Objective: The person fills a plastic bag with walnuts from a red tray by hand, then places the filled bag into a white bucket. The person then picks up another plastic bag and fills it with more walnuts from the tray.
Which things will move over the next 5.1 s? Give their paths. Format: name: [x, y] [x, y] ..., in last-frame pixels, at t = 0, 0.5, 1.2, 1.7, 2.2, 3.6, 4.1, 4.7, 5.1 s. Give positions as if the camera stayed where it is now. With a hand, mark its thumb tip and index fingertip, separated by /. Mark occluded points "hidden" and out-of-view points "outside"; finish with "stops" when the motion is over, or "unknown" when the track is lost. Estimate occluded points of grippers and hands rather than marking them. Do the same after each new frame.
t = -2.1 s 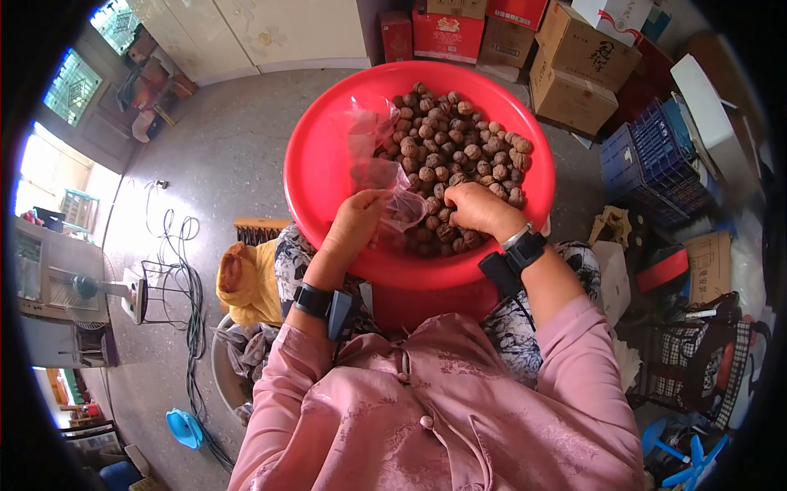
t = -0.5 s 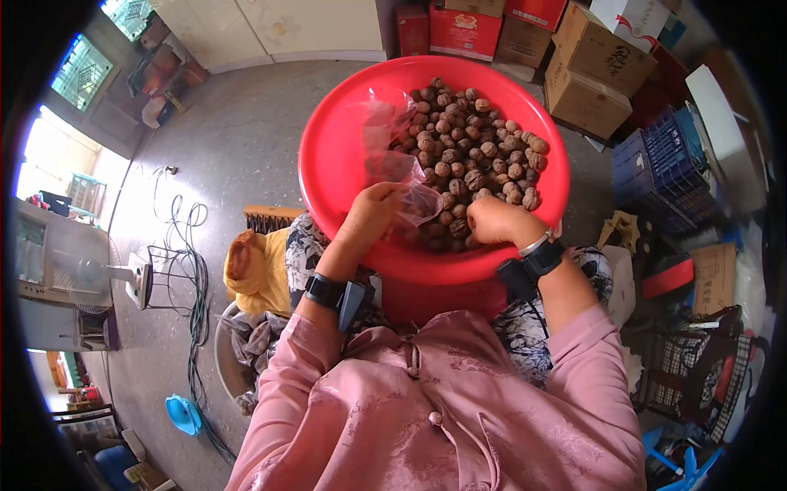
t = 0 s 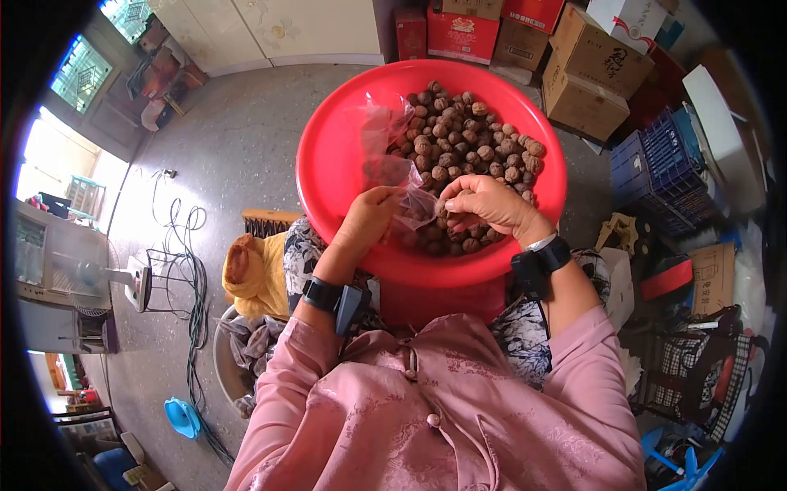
small handful of walnuts: [445, 209] [433, 198] [446, 194] [451, 190] [451, 190] hidden hidden hidden hidden
small handful of walnuts: hidden hidden hidden hidden hidden hidden [512, 174] [470, 180] [471, 175]
right hand: [450, 202]/[446, 201] [437, 188]/[435, 189] [450, 166]/[436, 182] [442, 202]/[444, 187] [444, 205]/[444, 188] [512, 186]/[514, 181] [510, 193]/[503, 190] [471, 175]/[470, 175] [475, 154]/[463, 163]

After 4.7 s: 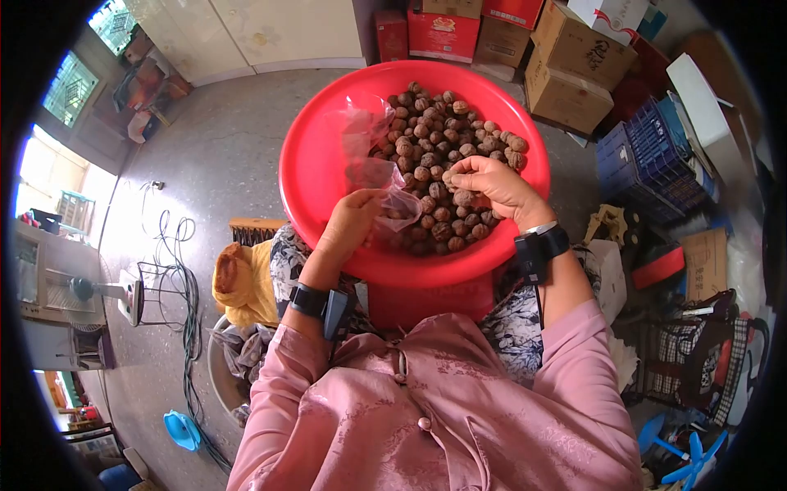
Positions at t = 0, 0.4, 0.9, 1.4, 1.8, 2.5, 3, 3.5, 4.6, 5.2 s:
small handful of walnuts: [453, 179] [452, 175] [445, 182] [423, 200] [437, 197] [432, 195] [432, 190] hidden hidden hidden
right hand: [452, 175]/[452, 174] [456, 153]/[444, 163] [445, 160]/[434, 174] [414, 190]/[415, 195] [429, 168]/[422, 188] [424, 211]/[424, 192] [422, 197]/[429, 188] [431, 192]/[433, 188] [449, 241]/[435, 229] [449, 227]/[444, 209]

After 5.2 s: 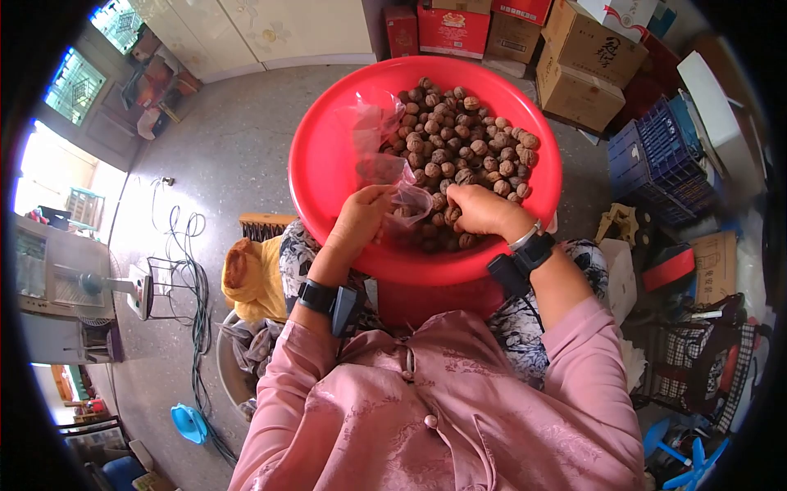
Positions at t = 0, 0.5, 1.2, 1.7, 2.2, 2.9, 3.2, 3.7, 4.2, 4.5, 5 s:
brown walnut: [453, 212] [442, 197] [424, 191] [418, 206] [416, 210] [416, 211] [412, 207] [411, 206] hidden hidden hidden
brown walnut: hidden hidden hidden [464, 179] [464, 178] [464, 178] [461, 172] [421, 181] hidden hidden hidden
left hand: [389, 195]/[396, 192] [391, 193]/[396, 192] [391, 193]/[397, 191] [388, 193]/[395, 193] [394, 198]/[387, 202] [389, 194]/[389, 197] [386, 192]/[388, 195] [384, 190]/[386, 193] [383, 190]/[384, 193] [385, 190]/[381, 196] [378, 192]/[375, 194]
right hand: [460, 225]/[455, 207] [455, 210]/[440, 188] [426, 187]/[428, 187] [464, 161]/[468, 160] [465, 186]/[467, 166] [474, 176]/[468, 165] [462, 173]/[465, 159] [429, 192]/[426, 171] [426, 197]/[445, 211] [428, 204]/[431, 208] [434, 205]/[433, 205]

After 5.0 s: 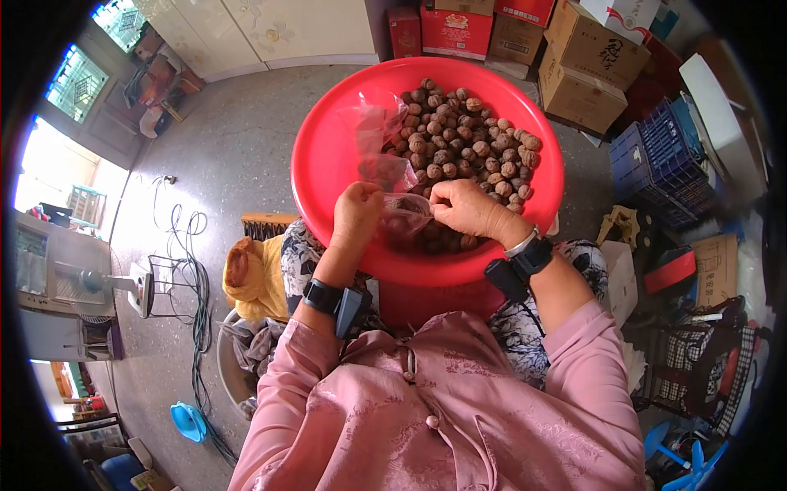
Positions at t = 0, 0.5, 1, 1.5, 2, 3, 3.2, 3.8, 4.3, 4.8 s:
brown walnut: hidden [473, 197] [472, 197] [443, 190] [406, 229] hidden hidden hidden hidden hidden
left hand: [380, 192]/[378, 195] [380, 193]/[380, 194] [382, 193]/[383, 194] [383, 194]/[384, 197] [380, 194]/[382, 195] [380, 196]/[393, 159] [384, 193]/[391, 168] [379, 209]/[381, 197] [390, 212]/[389, 206] [391, 215]/[390, 209]
right hand: [436, 206]/[436, 206] [461, 173]/[467, 176] [481, 202]/[470, 192] [443, 196]/[443, 184] [412, 226]/[426, 215] [429, 220]/[431, 216] [434, 216]/[434, 213] [433, 211]/[430, 208] [421, 213]/[421, 207] [424, 209]/[424, 208]

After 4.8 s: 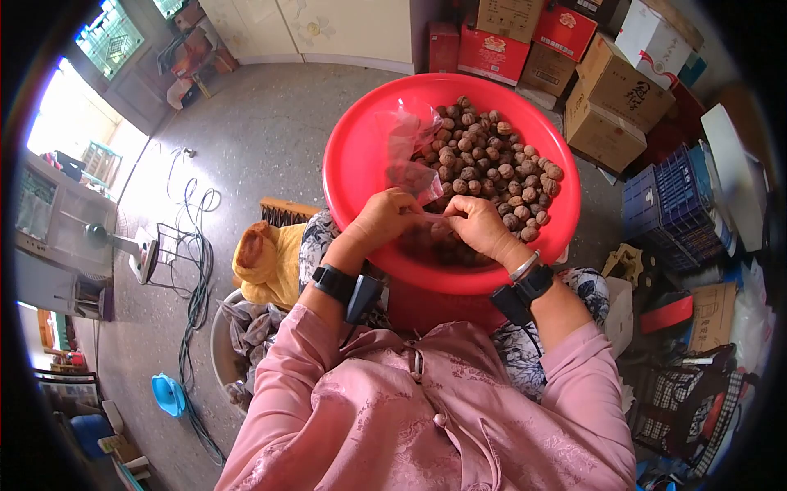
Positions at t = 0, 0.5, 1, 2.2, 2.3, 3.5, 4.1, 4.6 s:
clear plastic zip bag: [427, 234] [416, 209] [205, 267] [241, 389] [249, 392] [239, 392] stops
left hand: [417, 219]/[416, 214] [399, 190]/[397, 186] [173, 255]/[175, 258] [231, 373]/[229, 373] [239, 373]/[237, 374] [244, 374]/[241, 375] [251, 376]/[249, 375] [250, 379]/[250, 375]
right hand: [449, 219]/[448, 218] [452, 197]/[456, 203] [448, 209]/[453, 210] [477, 205]/[481, 209] [478, 205]/[481, 209] [482, 209]/[486, 212] [481, 213]/[486, 215] [477, 216]/[482, 217]

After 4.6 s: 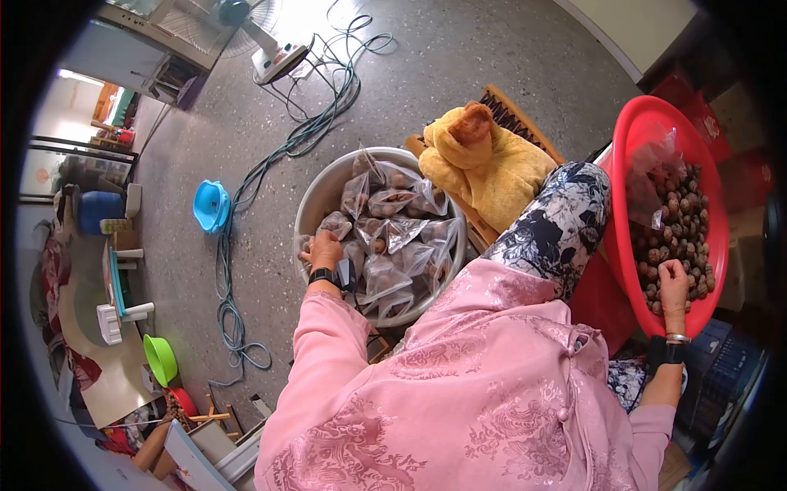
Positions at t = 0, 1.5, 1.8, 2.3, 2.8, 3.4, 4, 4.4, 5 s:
clear plastic zip bag: [643, 203] [654, 209] [647, 201] [650, 205] [653, 221] [653, 194] [659, 223] [666, 240] [657, 235]
left hand: [334, 244]/[336, 239] [666, 207]/[668, 191] [666, 205]/[666, 188] [661, 208]/[663, 187] [674, 223]/[669, 227] [660, 185]/[666, 192] [675, 210]/[674, 201] [686, 255]/[680, 252] [680, 223]/[681, 222]
right hand: [662, 266]/[664, 269] [670, 278]/[678, 260] [648, 262]/[655, 245] [663, 249]/[667, 232] [709, 247]/[708, 237] [682, 252]/[678, 244] [700, 254]/[695, 254] [699, 255]/[694, 257] [690, 258]/[691, 260]

